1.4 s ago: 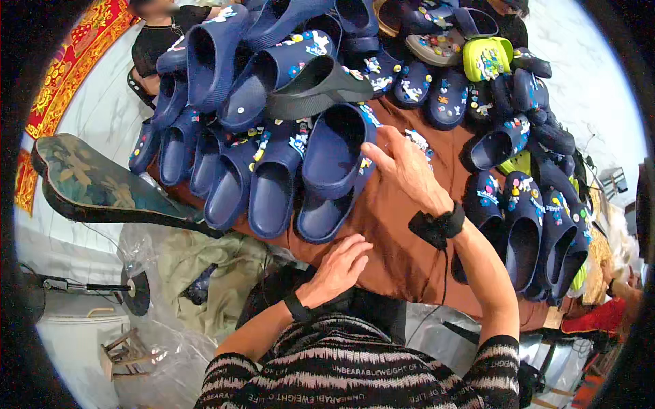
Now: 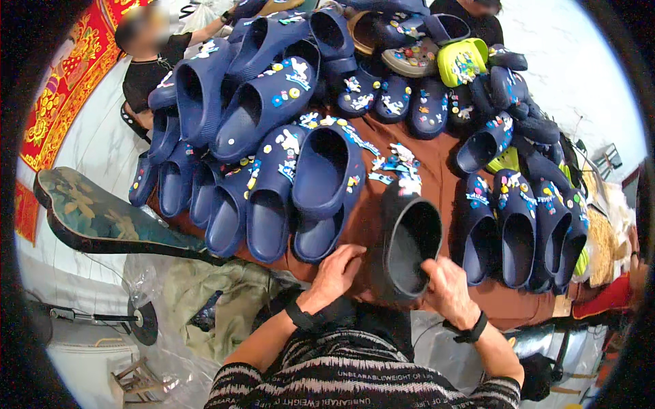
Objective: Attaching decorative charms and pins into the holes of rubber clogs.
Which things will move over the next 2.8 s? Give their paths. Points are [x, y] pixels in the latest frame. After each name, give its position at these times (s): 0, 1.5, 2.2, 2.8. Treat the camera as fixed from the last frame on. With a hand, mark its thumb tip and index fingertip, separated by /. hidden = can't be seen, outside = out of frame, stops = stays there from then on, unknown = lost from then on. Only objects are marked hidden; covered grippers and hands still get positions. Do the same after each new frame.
black rubber clog with charms: [408, 238] [384, 256] [387, 262] [388, 260]
left hand: [358, 260]/[361, 248] [361, 270]/[363, 242] [374, 259]/[387, 239] [372, 261]/[386, 239]
right hand: [424, 286]/[424, 267] [415, 248]/[415, 241] [386, 218]/[389, 201] [389, 218]/[396, 213]

